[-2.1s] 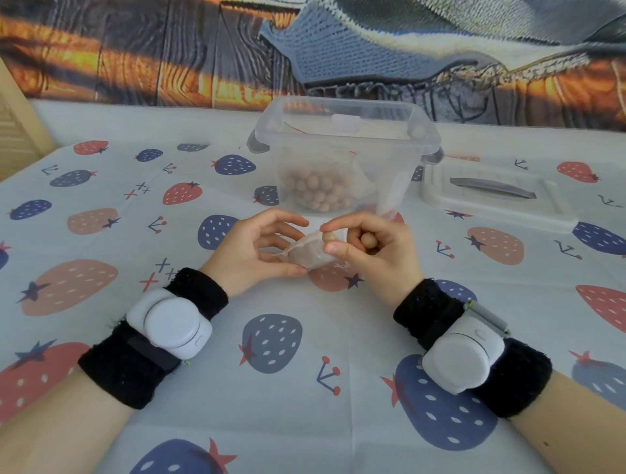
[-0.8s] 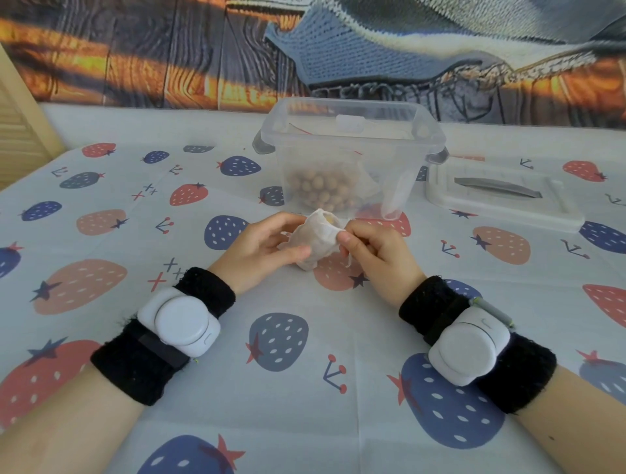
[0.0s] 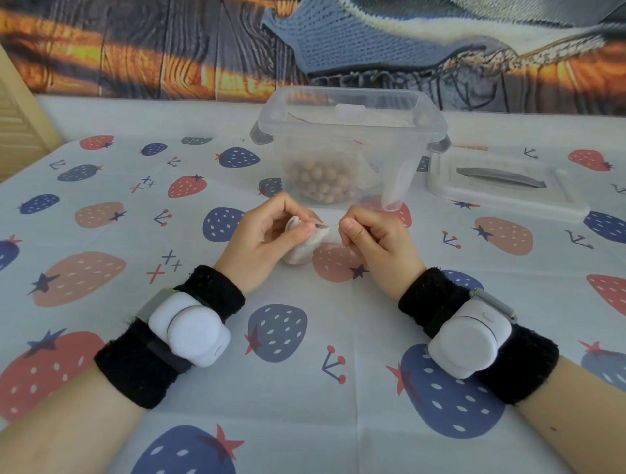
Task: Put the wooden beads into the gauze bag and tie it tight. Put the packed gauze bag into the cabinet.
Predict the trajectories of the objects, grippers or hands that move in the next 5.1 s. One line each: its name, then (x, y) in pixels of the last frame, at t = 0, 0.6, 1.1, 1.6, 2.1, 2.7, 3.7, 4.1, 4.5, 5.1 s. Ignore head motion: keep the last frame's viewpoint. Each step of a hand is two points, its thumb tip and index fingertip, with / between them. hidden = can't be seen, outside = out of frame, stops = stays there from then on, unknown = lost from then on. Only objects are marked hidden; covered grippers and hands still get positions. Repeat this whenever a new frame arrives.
white gauze drawstring bag: (303, 242) (306, 238) (308, 248) hidden hidden (320, 231) (586, 150) (615, 196) stops
clear plastic storage box: (349, 150) (349, 150) (349, 150) (349, 150) (349, 150) (349, 150) (349, 150) (349, 150) (349, 150) (348, 135)
left hand: (315, 226)/(311, 228) (325, 230)/(335, 234) (317, 227)/(327, 240) (316, 228)/(316, 247) (318, 226)/(312, 242) (355, 223)/(330, 242) (499, 194)/(528, 188) (500, 180)/(531, 183) (374, 114)/(399, 90) (364, 147)/(381, 152)
right hand: (343, 218)/(348, 244) (359, 207)/(360, 232) (368, 198)/(365, 226) (367, 199)/(364, 226) (367, 199)/(364, 226) (380, 181)/(375, 213) outside outside (543, 106)/(525, 130) (430, 126)/(437, 146)

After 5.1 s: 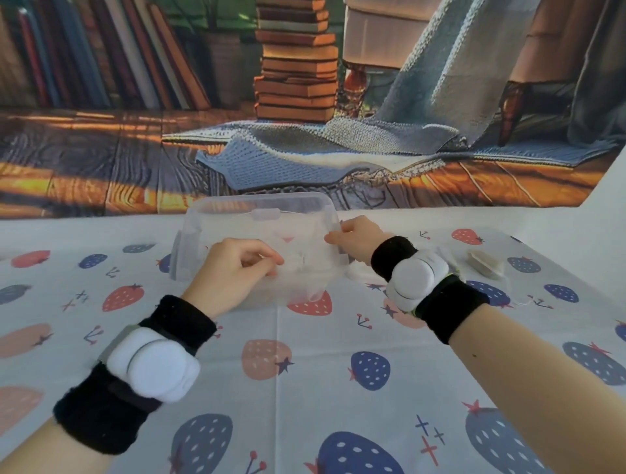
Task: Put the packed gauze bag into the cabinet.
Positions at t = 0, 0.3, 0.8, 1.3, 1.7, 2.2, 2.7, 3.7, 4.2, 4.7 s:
white gauze drawstring bag: hidden hidden hidden hidden (257, 224) (172, 235) (193, 270) (193, 314) (190, 320) (189, 322)
left hand: (271, 260)/(284, 265) (277, 235)/(294, 227) (279, 257)/(293, 233) (279, 254)/(276, 247) (251, 220)/(230, 218) (164, 220)/(168, 230) (188, 259)/(189, 274) (183, 309)/(188, 313) (177, 314)/(189, 313) (175, 313)/(187, 313)
right hand: (325, 236)/(334, 249) (332, 248)/(336, 262) (331, 255)/(345, 268) (330, 251)/(348, 266) (320, 228)/(335, 218) (270, 220)/(266, 231) (243, 267)/(238, 277) (235, 284)/(220, 296) (220, 303)/(227, 308) (215, 299)/(218, 306)

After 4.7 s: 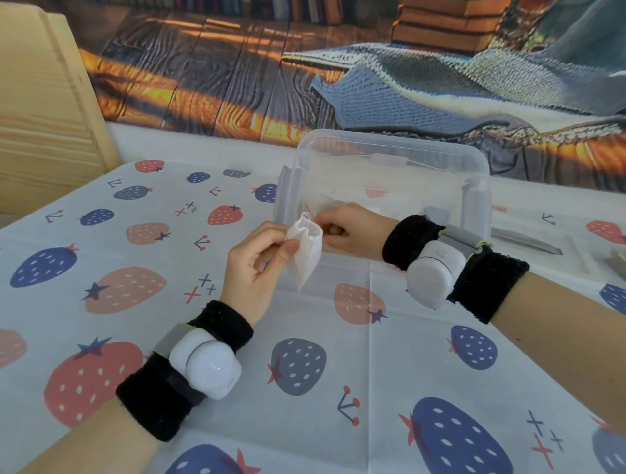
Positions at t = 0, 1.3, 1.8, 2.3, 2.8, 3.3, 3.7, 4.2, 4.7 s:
white gauze drawstring bag: (304, 249) (316, 209) (360, 256) (379, 281) (375, 277) (380, 274) (381, 272) (381, 267) (386, 269)
handful of wooden beads: hidden (404, 176) (452, 257) (438, 277) (438, 277) (429, 280) (423, 285) (423, 283) hidden
left hand: (294, 238)/(303, 241) (307, 199)/(317, 200) (362, 248)/(352, 245) (379, 267)/(371, 271) (369, 265)/(374, 253) (372, 258)/(376, 252) (381, 269)/(377, 248) (373, 262)/(375, 256) (380, 266)/(380, 263)
right hand: (319, 235)/(326, 241) (391, 143)/(381, 153) (433, 222)/(425, 231) (429, 248)/(422, 256) (444, 234)/(435, 271) (417, 246)/(411, 250) (409, 251)/(401, 261) (412, 248)/(405, 259) (397, 260)/(392, 249)

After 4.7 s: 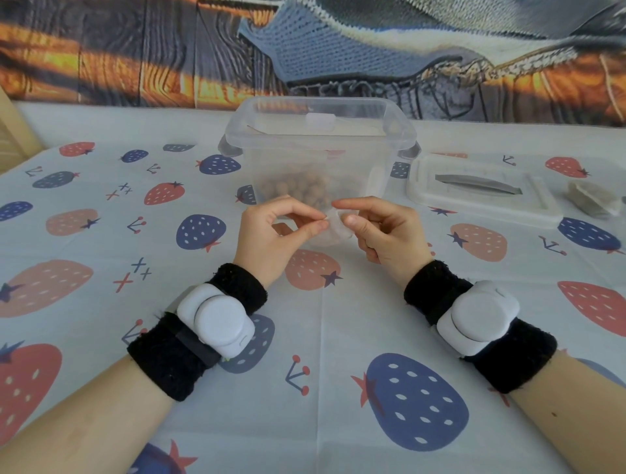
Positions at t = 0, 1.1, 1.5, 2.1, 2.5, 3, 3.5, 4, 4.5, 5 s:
white gauze drawstring bag: (333, 227) (345, 208) (337, 228) (338, 228) (338, 229) (339, 229) (338, 231) (332, 228) (324, 221) (329, 227)
handful of wooden beads: hidden hidden hidden (405, 230) (407, 229) (397, 232) (381, 214) (392, 223) (400, 230) (378, 215)
left hand: (327, 225)/(325, 221) (324, 219)/(322, 217) (331, 226)/(327, 220) (324, 222)/(326, 218) (323, 222)/(325, 219) (324, 221)/(325, 220) (326, 222)/(325, 220) (323, 220)/(323, 221) (311, 212)/(311, 213) (320, 219)/(319, 221)
right hand: (343, 215)/(335, 204) (365, 195)/(371, 220) (346, 209)/(356, 230) (406, 211)/(400, 210) (413, 189)/(398, 217) (393, 217)/(392, 219) (348, 203)/(349, 197) (351, 200)/(341, 195) (386, 218)/(393, 211) (384, 196)/(367, 216)

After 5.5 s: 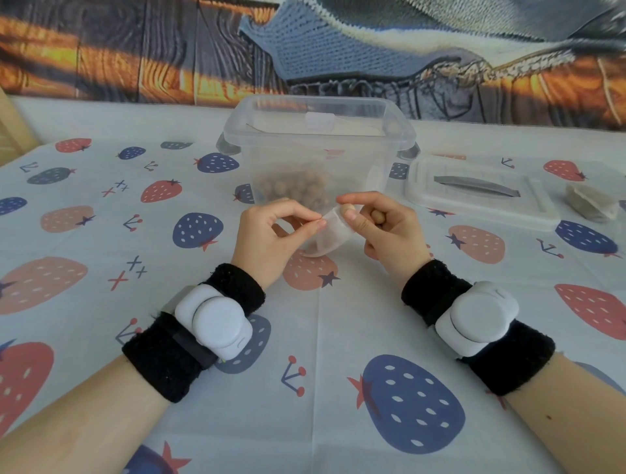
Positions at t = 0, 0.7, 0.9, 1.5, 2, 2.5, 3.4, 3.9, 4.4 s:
white gauze drawstring bag: (329, 233) (327, 230) (327, 230) (329, 230) (329, 230) (330, 230) (317, 232) (349, 229) (350, 228)
handful of wooden beads: (378, 217) (383, 222) (384, 223) (388, 226) (382, 224) (380, 226) (375, 232) (395, 219) hidden
left hand: (323, 222)/(322, 223) (319, 220)/(320, 221) (320, 221)/(321, 221) (321, 222)/(320, 221) (320, 221)/(321, 221) (321, 222)/(321, 220) (317, 219)/(318, 219) (318, 219)/(322, 216) (321, 237)/(331, 225)
right hand: (345, 209)/(340, 200) (383, 190)/(389, 221) (347, 205)/(353, 210) (382, 222)/(392, 198) (375, 217)/(380, 202) (366, 207)/(368, 207) (335, 231)/(332, 213) (363, 209)/(357, 206) (363, 213)/(353, 211)

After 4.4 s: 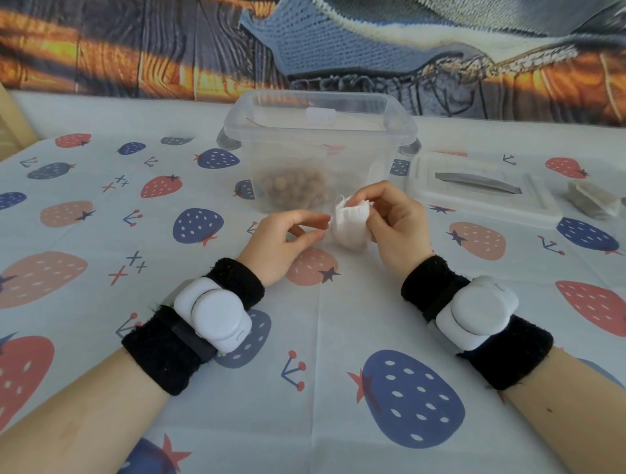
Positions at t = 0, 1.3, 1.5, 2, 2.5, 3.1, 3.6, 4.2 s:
white gauze drawstring bag: (350, 224) (334, 224) (334, 224) (280, 215) (240, 215) (238, 222) stops
clear plastic storage box: (319, 150) (319, 150) (319, 150) (319, 150) (319, 150) (329, 142) stops
left hand: (321, 233)/(332, 220) (328, 244)/(329, 232) (329, 245)/(328, 232) (280, 240)/(279, 230) (236, 241)/(236, 230) (234, 247)/(234, 232) stops
right hand: (364, 209)/(354, 206) (344, 203)/(333, 185) (346, 204)/(332, 186) (357, 125)/(334, 112) (316, 150)/(308, 136) (296, 191)/(278, 187) (288, 181)/(281, 181) (291, 185)/(284, 188)

